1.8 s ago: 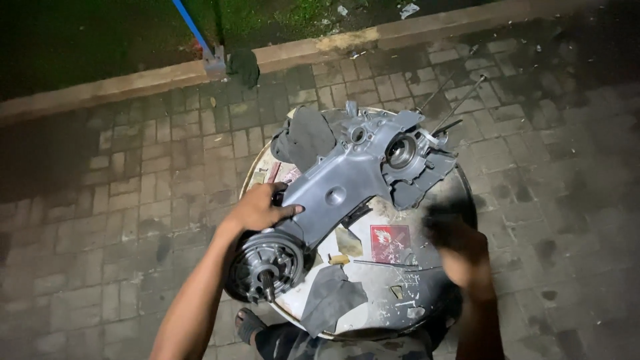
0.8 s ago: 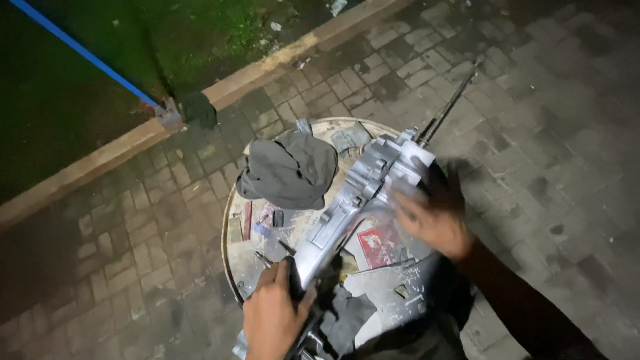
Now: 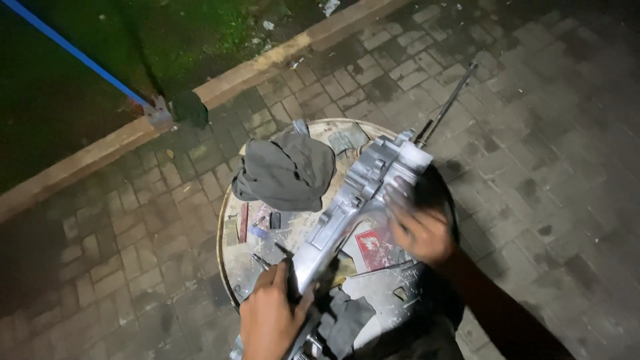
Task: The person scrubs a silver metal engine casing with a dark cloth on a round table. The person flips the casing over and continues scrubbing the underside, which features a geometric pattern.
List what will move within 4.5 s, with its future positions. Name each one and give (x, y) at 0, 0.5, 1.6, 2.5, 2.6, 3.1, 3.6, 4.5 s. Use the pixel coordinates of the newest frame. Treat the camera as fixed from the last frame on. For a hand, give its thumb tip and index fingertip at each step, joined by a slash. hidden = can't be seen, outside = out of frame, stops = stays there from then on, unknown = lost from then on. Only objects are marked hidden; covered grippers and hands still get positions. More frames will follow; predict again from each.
small dark gray scrubbing cloth: (402, 195) (411, 185) (416, 175) (425, 172) (416, 179) (430, 164) (423, 170) (427, 172)
right hand: (391, 210)/(385, 198) (398, 183)/(405, 174) (392, 188)/(394, 178) (400, 172)/(400, 171) (379, 196)/(391, 178) (396, 176)/(405, 172) (406, 180)/(401, 183) (415, 181)/(410, 178)

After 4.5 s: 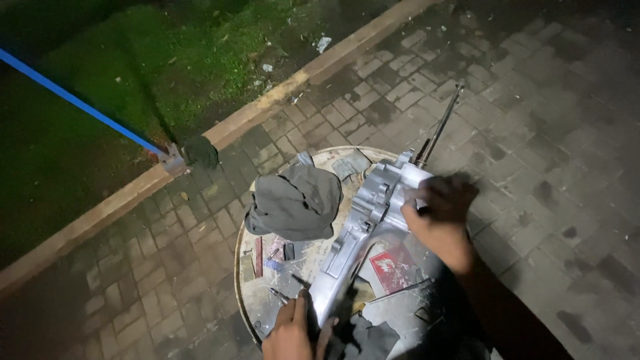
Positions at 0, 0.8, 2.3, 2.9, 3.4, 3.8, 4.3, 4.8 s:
small dark gray scrubbing cloth: (430, 192) (420, 215) (427, 167) (417, 174) (417, 164) (426, 168) (419, 171) (419, 162)
right hand: (420, 201)/(414, 199) (396, 230)/(395, 217) (414, 173)/(417, 167) (412, 182)/(409, 175) (415, 168)/(426, 181) (421, 174)/(420, 159) (416, 180)/(413, 165) (414, 167)/(408, 165)

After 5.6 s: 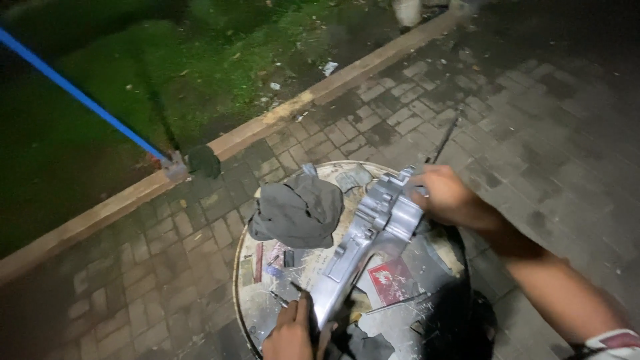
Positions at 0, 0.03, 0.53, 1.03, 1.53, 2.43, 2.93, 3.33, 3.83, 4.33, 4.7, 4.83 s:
silver metal engine casing: (360, 240) (360, 240) (359, 236) (358, 238) (366, 240) (350, 253) (347, 263) (349, 258) (357, 266) stops
small dark gray scrubbing cloth: (417, 188) (420, 186) (392, 194) (372, 197) (387, 224) (343, 272) (329, 308) (355, 283) (340, 327) (344, 307) (350, 308) (348, 316)
left hand: (337, 325)/(307, 295) (336, 325)/(306, 296) (334, 325)/(304, 292) (333, 323)/(306, 296) (341, 327)/(312, 307) (327, 337)/(299, 311) (324, 343)/(300, 314) (330, 348)/(305, 315) (331, 353)/(307, 326) stops
right hand: (410, 193)/(408, 187) (414, 189)/(410, 185) (390, 208)/(379, 207) (383, 207)/(368, 209) (379, 236)/(367, 226) (337, 291)/(329, 286) (327, 309)/(328, 305) (328, 303)/(342, 298) (336, 327)/(330, 320) (335, 309)/(336, 303) (333, 324)/(329, 318) (340, 330)/(331, 320)

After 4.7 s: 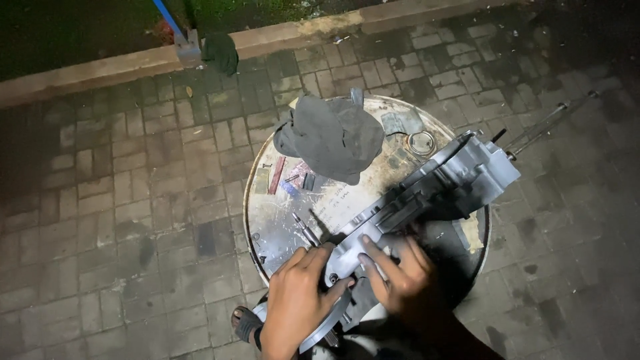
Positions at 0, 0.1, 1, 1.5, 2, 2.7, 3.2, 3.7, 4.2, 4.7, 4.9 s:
small dark gray scrubbing cloth: (386, 248) (383, 255) hidden hidden hidden (387, 255) (359, 253) (361, 254) (367, 261) (369, 259) (368, 252)
left hand: (351, 280)/(330, 250) (351, 281)/(330, 250) (350, 276)/(329, 239) (351, 280)/(331, 242) (352, 279)/(330, 243) (352, 277)/(330, 242) (345, 275)/(327, 237) (343, 271)/(327, 236) (345, 270)/(327, 232) (348, 278)/(330, 239) (347, 278)/(330, 239)
right hand: (363, 257)/(361, 250) (369, 265)/(363, 253) (393, 249)/(385, 248) (393, 270)/(374, 231) (377, 263)/(358, 227) (376, 266)/(364, 250) (365, 265)/(352, 255) (356, 267)/(341, 257) (378, 273)/(346, 257) (385, 289)/(350, 258) (375, 278)/(350, 256)

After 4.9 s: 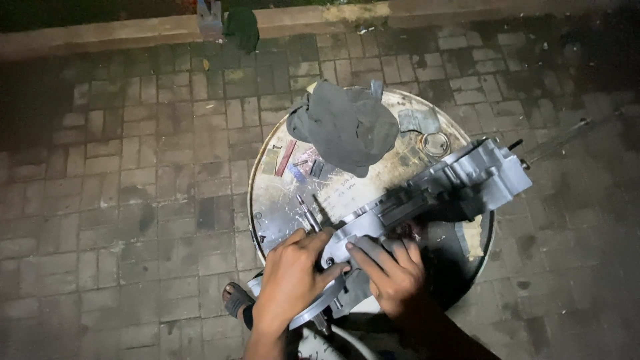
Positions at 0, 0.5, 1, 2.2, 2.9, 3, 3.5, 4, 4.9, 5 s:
small dark gray scrubbing cloth: (369, 247) (367, 257) (364, 247) (376, 240) (365, 262) (390, 228) (370, 254) (364, 256) (369, 254) (362, 240)
right hand: (373, 273)/(350, 249) (372, 271)/(350, 255) (368, 261)/(344, 249) (375, 257)/(363, 250) (370, 270)/(362, 257) (382, 257)/(386, 253) (366, 270)/(356, 258) (373, 275)/(353, 258) (376, 275)/(356, 252) (363, 268)/(348, 248)

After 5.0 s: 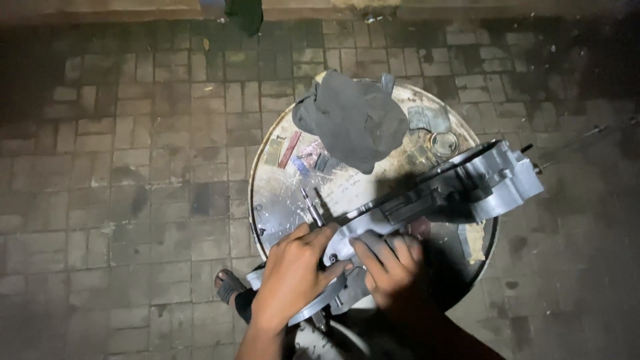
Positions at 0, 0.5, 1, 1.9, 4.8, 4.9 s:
small dark gray scrubbing cloth: (372, 242) (369, 235) (377, 235) (386, 246) (367, 264) (405, 244)
left hand: (347, 266)/(336, 225) (349, 268)/(335, 226) (346, 264)/(334, 222) (350, 277)/(338, 238) (344, 275)/(339, 233) (350, 273)/(340, 232)
right hand: (373, 271)/(357, 248) (371, 262)/(351, 240) (376, 249)/(365, 239) (379, 268)/(369, 252) (376, 280)/(353, 252) (392, 268)/(383, 250)

